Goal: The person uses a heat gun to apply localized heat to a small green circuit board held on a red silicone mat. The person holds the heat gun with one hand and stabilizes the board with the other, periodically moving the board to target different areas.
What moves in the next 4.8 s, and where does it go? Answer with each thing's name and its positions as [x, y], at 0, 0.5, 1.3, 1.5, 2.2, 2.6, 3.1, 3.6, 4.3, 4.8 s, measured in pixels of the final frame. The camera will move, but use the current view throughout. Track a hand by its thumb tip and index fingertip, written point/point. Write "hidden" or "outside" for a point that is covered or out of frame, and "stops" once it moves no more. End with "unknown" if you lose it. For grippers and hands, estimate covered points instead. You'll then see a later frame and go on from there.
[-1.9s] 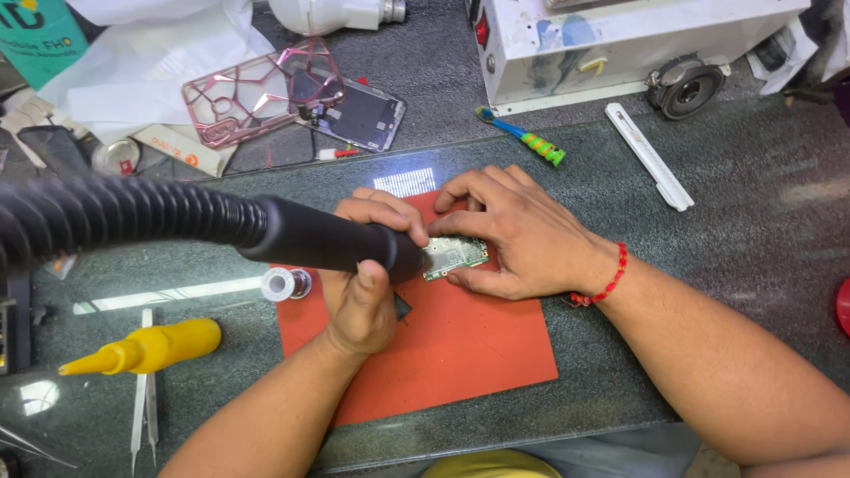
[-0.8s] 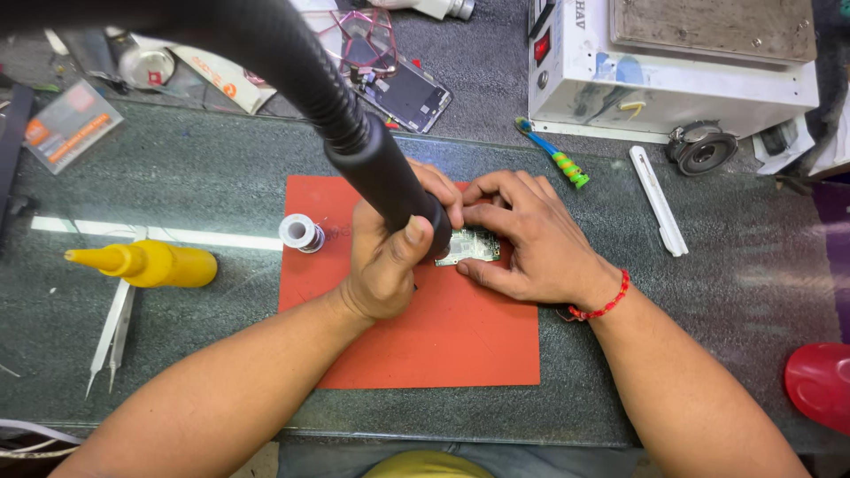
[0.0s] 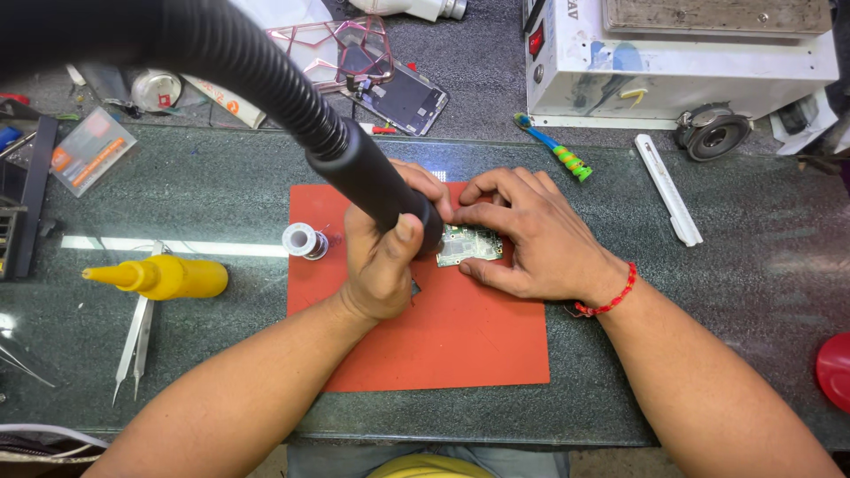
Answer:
black heat gun with hose: [377, 187] [363, 187] [369, 193] [383, 192] [373, 193] [377, 187] [372, 189] [331, 173] [351, 179] [365, 183]
small green circuit board: [470, 244] [471, 244] [473, 245] [473, 244] [474, 242] [479, 245] [452, 246] stops
left hand: [410, 221]/[434, 196] [398, 217]/[425, 187] [410, 222]/[429, 188] [421, 229]/[436, 200] [418, 230]/[435, 201] [407, 220]/[431, 193] [398, 220]/[428, 200] [363, 208]/[399, 185] [386, 209]/[419, 201] [390, 219]/[423, 197]
right hand: [466, 275]/[455, 223] [468, 273]/[455, 222] [470, 273]/[455, 221] [471, 272]/[460, 221] [470, 271]/[457, 221] [488, 264]/[503, 235] [509, 451]/[521, 435] [522, 472]/[533, 451] [497, 435]/[506, 396] [462, 285]/[454, 201]

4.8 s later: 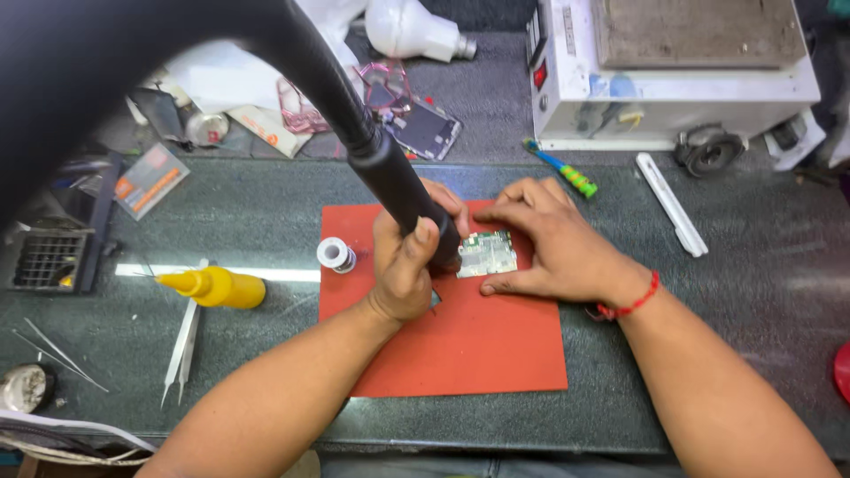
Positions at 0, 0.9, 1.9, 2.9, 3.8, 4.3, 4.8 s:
small green circuit board: [486, 254] [483, 250] [485, 245] [487, 248] [486, 246] [495, 245] [504, 237]
right hand: [487, 293]/[478, 217] [495, 275]/[483, 227] stops

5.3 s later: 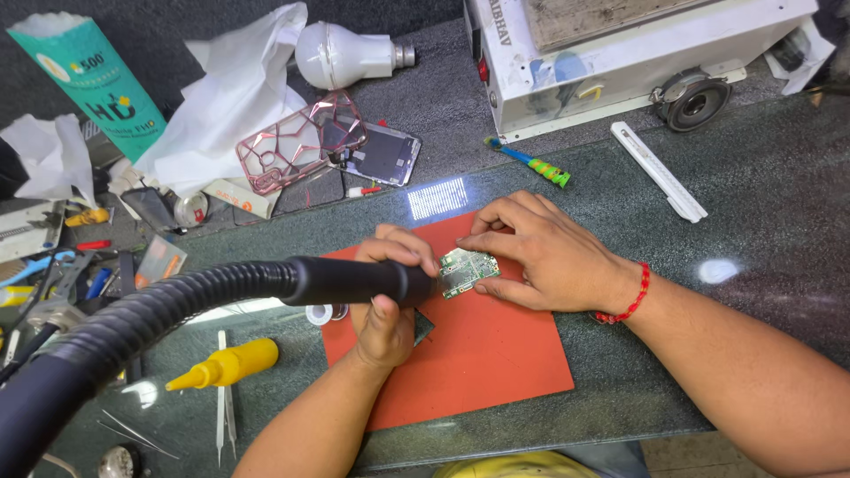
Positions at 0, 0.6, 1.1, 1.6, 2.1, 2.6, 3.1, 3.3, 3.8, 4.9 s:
left hand: [386, 302]/[414, 259] [402, 306]/[415, 259] [401, 305]/[417, 260] [403, 304]/[417, 260] [395, 306]/[418, 263] [393, 306]/[419, 263] [391, 299]/[411, 256] [394, 296]/[415, 252] [373, 297]/[405, 256] [385, 306]/[406, 263]

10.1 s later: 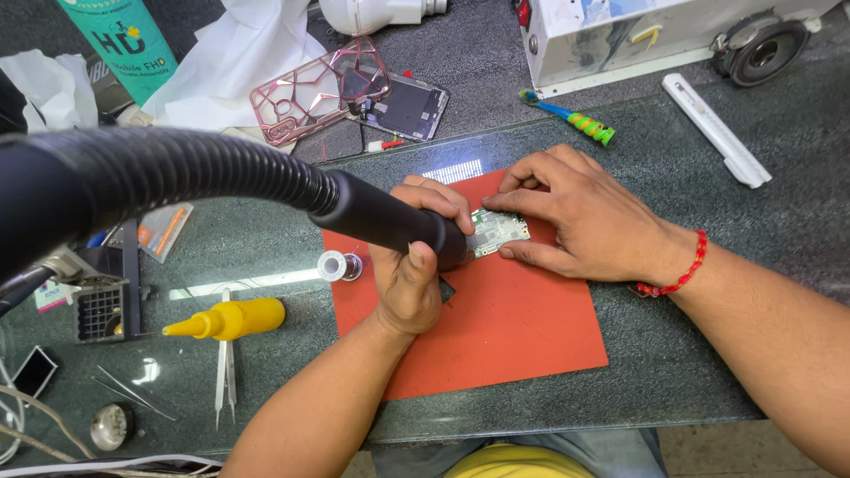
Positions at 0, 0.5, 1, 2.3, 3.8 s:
left hand: [422, 249]/[447, 214] [411, 246]/[434, 203] [419, 244]/[449, 209] [410, 236]/[430, 199] [420, 243]/[439, 203]

